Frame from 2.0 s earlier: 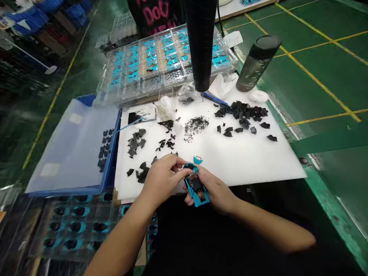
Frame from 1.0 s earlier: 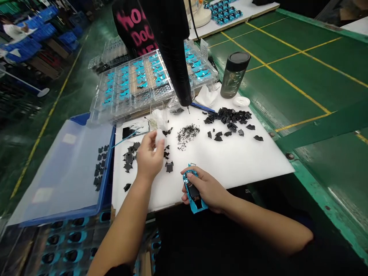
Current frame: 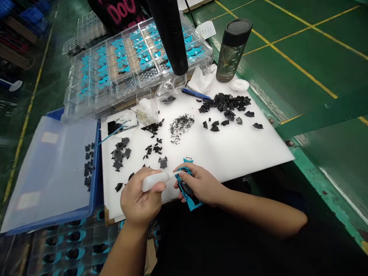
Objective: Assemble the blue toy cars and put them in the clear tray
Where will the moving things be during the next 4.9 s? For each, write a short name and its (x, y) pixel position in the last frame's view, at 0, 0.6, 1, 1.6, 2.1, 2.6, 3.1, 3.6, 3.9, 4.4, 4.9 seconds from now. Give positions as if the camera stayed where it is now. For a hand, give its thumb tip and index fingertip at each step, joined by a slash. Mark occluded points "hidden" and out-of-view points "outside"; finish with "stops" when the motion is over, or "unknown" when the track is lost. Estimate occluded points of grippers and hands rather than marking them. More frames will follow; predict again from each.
small white glue bottle: (156, 181) (157, 181) (148, 184) (147, 191) (148, 191) (118, 203) (111, 156) (122, 111) (70, 139) (148, 157) (121, 166)
thin metal needle: hidden hidden hidden hidden hidden hidden hidden hidden (123, 124) (175, 162) (162, 168)
left hand: (164, 183)/(159, 172) (166, 182)/(160, 173) (155, 188)/(151, 176) (156, 195)/(149, 184) (157, 192)/(151, 182) (128, 199)/(122, 192) (124, 150)/(112, 148) (132, 106)/(132, 112) (102, 122)/(104, 127) (167, 152)/(165, 155) (146, 156)/(145, 158)

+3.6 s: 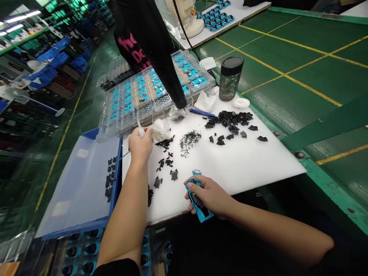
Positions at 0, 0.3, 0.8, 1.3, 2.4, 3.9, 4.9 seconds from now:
blue toy car body: (200, 200) (198, 201) (198, 201) (199, 201) (197, 199) (199, 199) (209, 195)
small white glue bottle: (141, 131) (109, 155) (161, 169) (141, 177) (140, 176) (169, 141) (171, 144)
thin metal needle: hidden (144, 142) (184, 174) (173, 179) (170, 176) hidden hidden
left hand: (149, 127)/(148, 131) (130, 142)/(130, 145) (177, 165)/(175, 168) (160, 168)/(159, 170) (157, 165)/(156, 169) (172, 144)/(170, 139) (148, 205)/(146, 199)
right hand: (186, 182)/(186, 187) (186, 183)/(186, 187) (186, 185)/(186, 188) (186, 185)/(185, 187) (188, 181)/(186, 187) (187, 181)/(188, 186) (199, 174)/(197, 178)

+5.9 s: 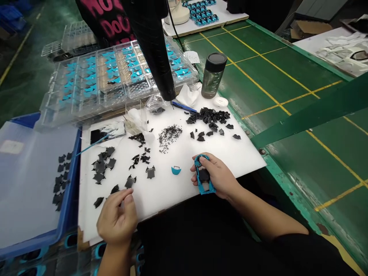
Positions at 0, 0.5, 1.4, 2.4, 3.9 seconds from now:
blue toy car body: (204, 175) (205, 170) (200, 168) (198, 170) (212, 167)
thin blue brush: (94, 143) (94, 143) (94, 143) (94, 143) (84, 138)
left hand: (132, 196)/(132, 191) (163, 184)/(163, 178) (140, 198)/(140, 194) (102, 193)/(104, 193) (56, 142)/(63, 145)
right hand: (199, 156)/(195, 159) (202, 152)/(197, 153) (186, 162)/(193, 151) (187, 160)/(189, 152) (208, 150)/(194, 152)

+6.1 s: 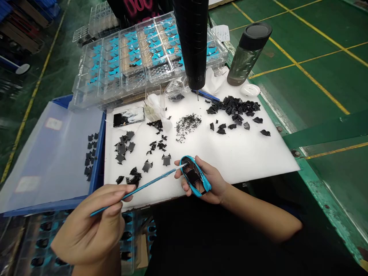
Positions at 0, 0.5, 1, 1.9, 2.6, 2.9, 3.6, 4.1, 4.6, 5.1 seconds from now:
blue toy car body: (195, 176) (195, 176) (194, 177) (192, 179) (192, 180) (191, 180) (191, 180) (190, 178) (207, 175) (215, 161)
thin blue brush: (144, 188) (147, 188) (123, 193) (127, 191) (131, 189) (133, 189) (136, 187) (116, 145) (108, 127) (115, 127)
right hand: (193, 156)/(176, 163) (194, 155)/(176, 163) (192, 156)/(176, 163) (191, 159)/(176, 164) (191, 162)/(176, 164) (191, 162)/(176, 165) (191, 162)/(176, 164) (190, 161)/(177, 164) (206, 152)/(189, 156) (219, 142)/(201, 144)

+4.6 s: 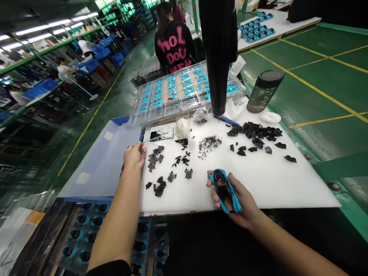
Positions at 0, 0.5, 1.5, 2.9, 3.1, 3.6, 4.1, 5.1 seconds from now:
blue toy car body: (225, 192) (234, 180) (237, 184) (217, 198) (218, 197) (216, 193) (220, 187) (219, 186)
left hand: (138, 141)/(139, 144) (171, 171)/(170, 169) (207, 177)/(208, 178) (206, 183)/(203, 183) (207, 180)/(201, 180) (196, 189)/(207, 177) (160, 172)/(161, 170) (185, 172)/(185, 168)
right hand: (225, 170)/(210, 171) (238, 162)/(221, 162) (240, 165)/(221, 166) (209, 176)/(201, 188) (212, 175)/(202, 187) (214, 172)/(202, 182) (218, 168)/(204, 170) (219, 167)/(203, 168)

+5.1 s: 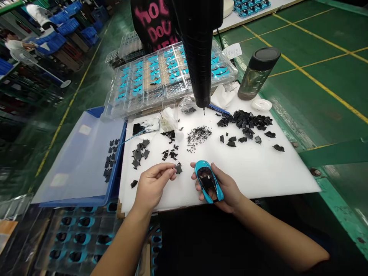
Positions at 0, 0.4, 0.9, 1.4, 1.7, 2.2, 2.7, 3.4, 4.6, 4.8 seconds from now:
blue toy car body: (208, 182) (208, 183) (205, 185) (205, 186) (206, 186) (201, 195) (198, 188) (222, 184) (211, 180) (211, 180)
small blue car hood piece: (202, 166) (201, 166) (199, 167) (199, 169) (198, 170) (187, 182) (188, 179) hidden hidden hidden
small black plastic part: (178, 168) (179, 167) (198, 176) (201, 178) hidden hidden hidden hidden hidden hidden
black hanging electric screwdriver: (198, 54) (198, 54) (198, 54) (198, 54) (198, 54) (198, 54) (198, 54) (198, 54) (158, 123) (160, 124)
left hand: (172, 169)/(172, 164) (175, 174)/(176, 170) (190, 179)/(198, 176) (192, 178)/(200, 175) (189, 178)/(197, 164) (188, 195)/(190, 163) (188, 192)/(189, 163) (194, 139)/(193, 121) (158, 157)/(193, 121) (162, 158)/(196, 123)
right hand: (208, 162)/(192, 163) (208, 162)/(192, 165) (205, 164)/(189, 170) (205, 165)/(192, 176) (205, 164)/(189, 175) (204, 182)/(198, 175) (197, 201)/(190, 183) (222, 183)/(214, 174) (214, 167)/(205, 169) (214, 167)/(205, 169)

